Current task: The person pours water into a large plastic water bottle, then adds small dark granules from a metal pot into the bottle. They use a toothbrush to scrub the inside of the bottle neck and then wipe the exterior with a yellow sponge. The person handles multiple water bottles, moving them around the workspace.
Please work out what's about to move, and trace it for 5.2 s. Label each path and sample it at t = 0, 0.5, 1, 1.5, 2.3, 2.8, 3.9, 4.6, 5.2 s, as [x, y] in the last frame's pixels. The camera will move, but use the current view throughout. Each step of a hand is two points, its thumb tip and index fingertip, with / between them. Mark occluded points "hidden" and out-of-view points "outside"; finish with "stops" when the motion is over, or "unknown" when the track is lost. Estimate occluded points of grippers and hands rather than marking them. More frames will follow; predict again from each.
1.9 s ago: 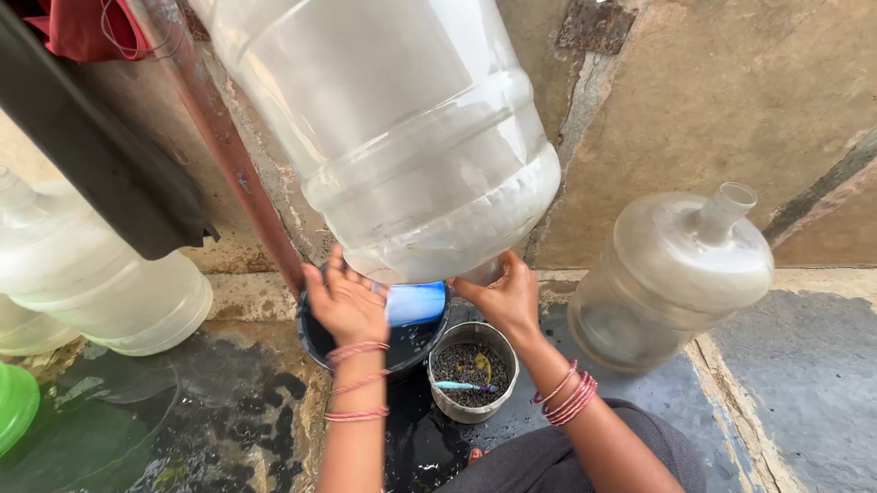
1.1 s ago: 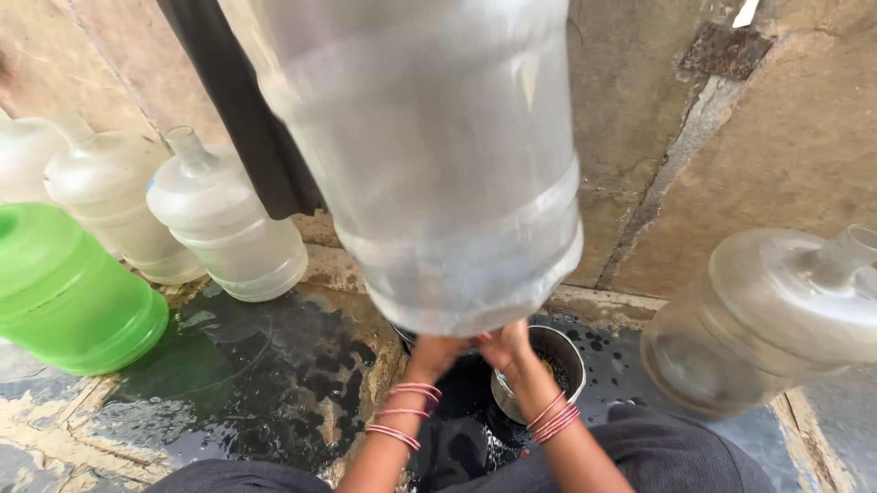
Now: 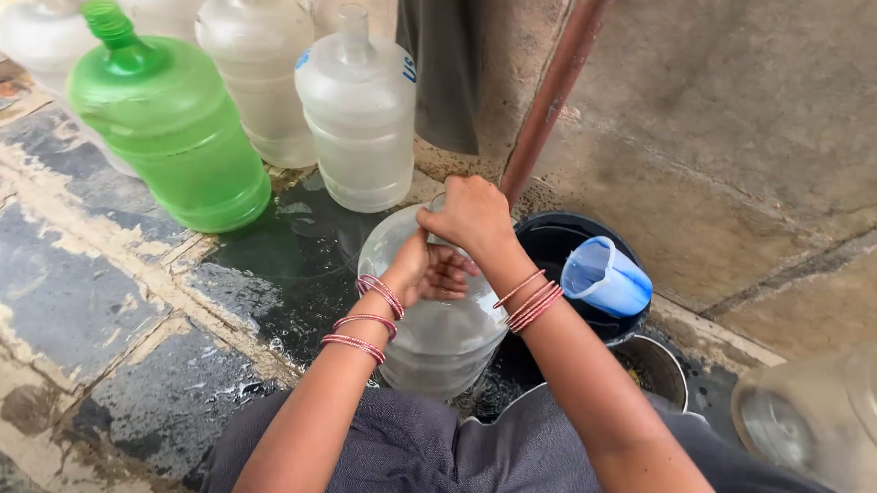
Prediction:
clear plastic water bottle with small x mark: [432, 308] [423, 275] [425, 269] [428, 277] [425, 284] [426, 284] [424, 281] [421, 286] [458, 226]
blue and white plastic mug: [606, 278] [606, 278] [591, 278] [566, 188] [452, 127] [441, 127] [443, 104] [619, 300] [619, 300]
left hand: [422, 214]/[468, 271] [443, 246]/[417, 200] [447, 243]/[418, 192] [444, 251]/[417, 202] [438, 258]/[414, 209] [440, 257]/[414, 207] [443, 262]/[391, 216] [343, 270]/[331, 280] [274, 221]/[293, 238]
right hand: [424, 212]/[456, 202] [484, 202]/[512, 184] [572, 267]/[576, 255] [615, 191]/[615, 162] [516, 109]/[506, 79] [508, 114]/[492, 70] [499, 125]/[478, 72] [427, 225]/[457, 174] [703, 187]/[712, 170]

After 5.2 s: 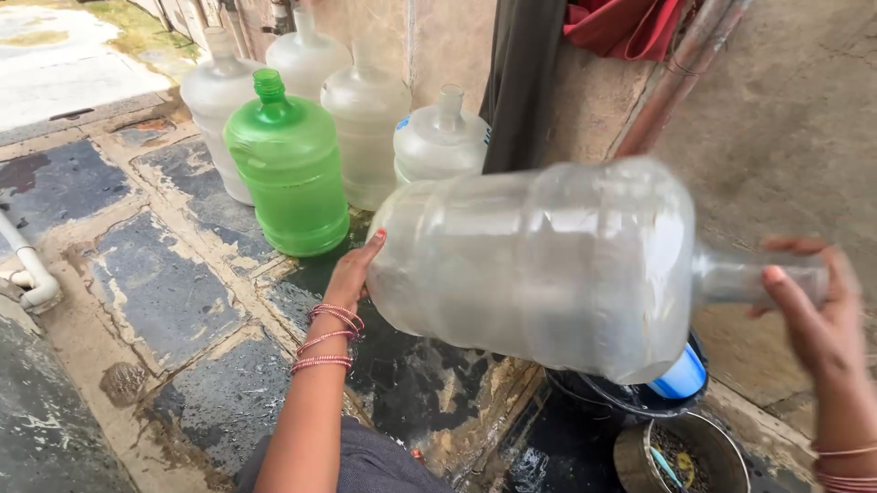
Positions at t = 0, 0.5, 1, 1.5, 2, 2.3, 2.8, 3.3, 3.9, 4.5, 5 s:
clear plastic water bottle with small x mark: [534, 267] [539, 284] [544, 274] [521, 182] [505, 315] [507, 218] [623, 242] [653, 203] [526, 141] [395, 89] [372, 115]
left hand: [380, 238]/[383, 257] [424, 223]/[402, 229] [448, 211]/[427, 204] [369, 184]/[363, 153] [433, 241]/[386, 237] [389, 200]/[361, 158] [664, 228]/[623, 100] unknown
right hand: [770, 266]/[781, 254] [768, 331]/[742, 323] [725, 355]/[683, 373] [747, 323]/[716, 314] [665, 379]/[635, 398] [702, 328]/[666, 324] [585, 354]/[564, 338] [563, 318]/[544, 299] [530, 285]/[513, 266] [462, 271]/[446, 254] [445, 278]/[431, 267]

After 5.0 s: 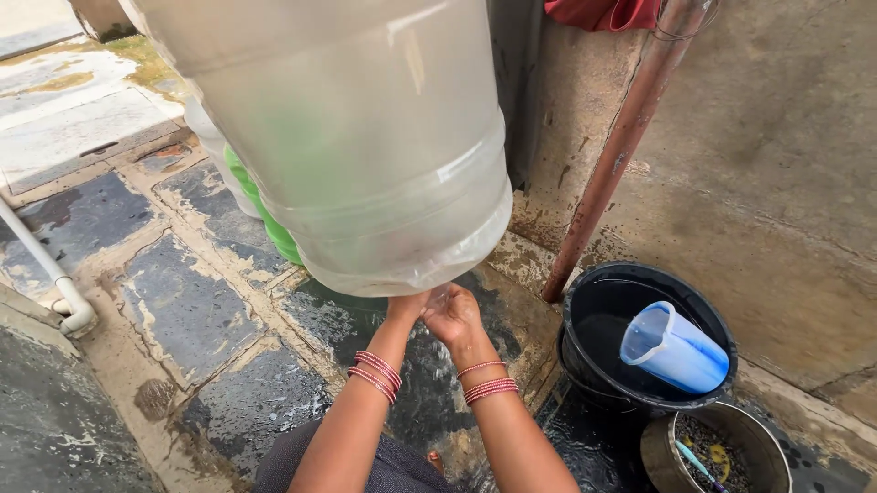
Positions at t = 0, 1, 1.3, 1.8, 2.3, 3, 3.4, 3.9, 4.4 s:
clear plastic water bottle with small x mark: [349, 123] [435, 124] [391, 136] [405, 139] [625, 147] [571, 181] [573, 200] [697, 205] [583, 173]
left hand: [439, 268]/[430, 257] [458, 265]/[443, 247] [450, 267]/[430, 242] [472, 264]/[451, 242] [516, 347]/[521, 294] [410, 213]/[484, 194] [453, 218]/[503, 209] [471, 225]/[500, 204] [471, 240]/[501, 221]
right hand: [439, 280]/[424, 270] [454, 303]/[441, 312] [517, 375]/[515, 379] [704, 422]/[733, 414] [540, 301]/[543, 278] [598, 378]/[614, 345] [638, 412]/[643, 368] [630, 391]/[651, 351] [604, 387]/[634, 347]

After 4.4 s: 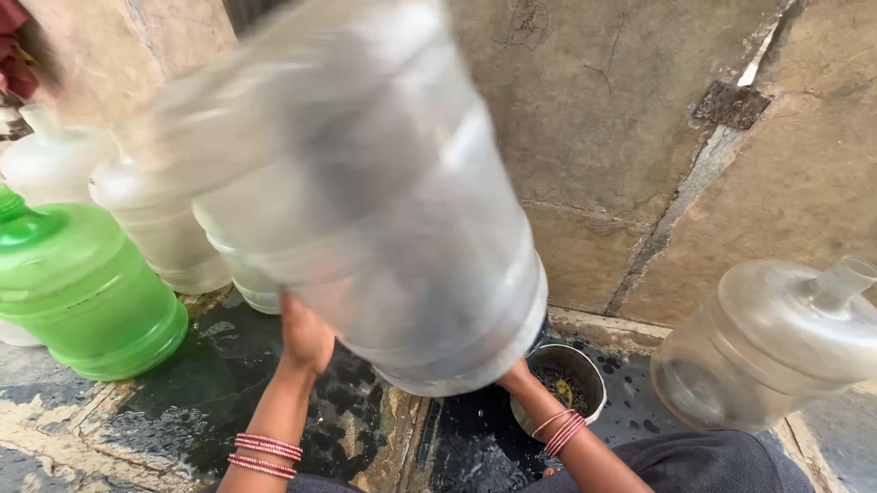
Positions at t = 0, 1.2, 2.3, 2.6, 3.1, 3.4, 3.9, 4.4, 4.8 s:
clear plastic water bottle with small x mark: [377, 199] [343, 221] [529, 177] [372, 226] [512, 191] [338, 218] [392, 181] [546, 142] [500, 160]
left hand: [294, 285]/[323, 259] [238, 297]/[276, 264] [356, 306]/[383, 292] [270, 283]/[324, 261] [271, 281]/[318, 259] [253, 286]/[297, 255] [266, 284]/[306, 263] [365, 325]/[404, 334] [427, 355]/[460, 366]
right hand: [462, 363]/[473, 321] [443, 360]/[449, 317] [441, 356]/[442, 331] [446, 380]/[449, 351] [473, 330]/[472, 308] [457, 341]/[458, 323] [457, 336]/[453, 323] [477, 319]/[470, 309] [466, 360]/[464, 343]

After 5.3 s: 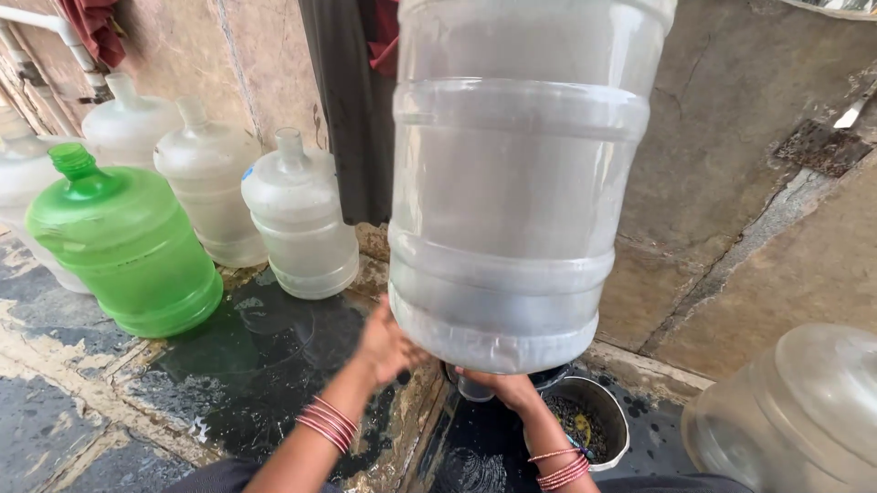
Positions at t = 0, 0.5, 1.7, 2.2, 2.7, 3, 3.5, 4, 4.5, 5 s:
clear plastic water bottle with small x mark: [518, 171] [400, 185] outside outside outside hidden hidden hidden outside outside
clear water bottle with blue US lettering: [300, 222] [300, 222] [300, 222] [300, 222] [300, 222] [300, 222] [300, 222] [327, 245] [341, 257] [386, 328]
left hand: [389, 298]/[425, 325] [242, 250]/[308, 221] unknown
right hand: [465, 375]/[466, 353] [449, 361]/[454, 341] outside outside outside [726, 429]/[724, 384] [566, 372]/[560, 343] [555, 379]/[553, 359] [592, 416]/[585, 401] [586, 410]/[590, 410]

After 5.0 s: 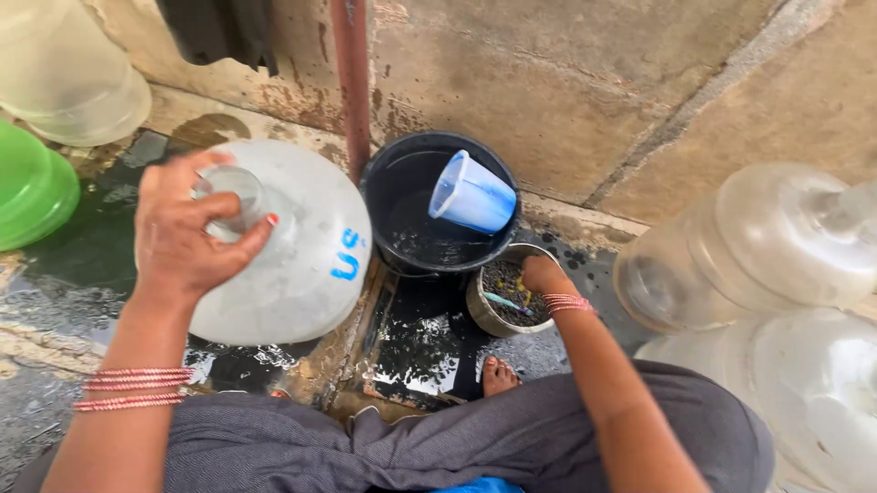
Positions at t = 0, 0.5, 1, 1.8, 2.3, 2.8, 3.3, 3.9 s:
clear water bottle with blue US lettering: [260, 240] [247, 224] [256, 221] [262, 218] [267, 220] [254, 233] [241, 238] [228, 244]
handful of dark granules: hidden hidden hidden hidden hidden [508, 282] [524, 281] [539, 284]
yellow sponge: [523, 289] [502, 277] [510, 257] [519, 269] stops
teal and purple toothbrush: [503, 301] [503, 301] [503, 301] [503, 260] stops
left hand: [265, 221]/[236, 225] [274, 213]/[244, 224] [295, 206]/[270, 213] [291, 206]/[262, 217] [287, 210]/[255, 223] [281, 211]/[250, 225] [271, 212]/[244, 222] [263, 192]/[237, 169]
right hand: [525, 275]/[529, 275] [501, 281]/[512, 283] [512, 272]/[518, 254] [477, 269]/[480, 263] [470, 283]/[472, 283] [518, 267]/[507, 266] [537, 265]/[528, 250] [554, 270]/[552, 260]

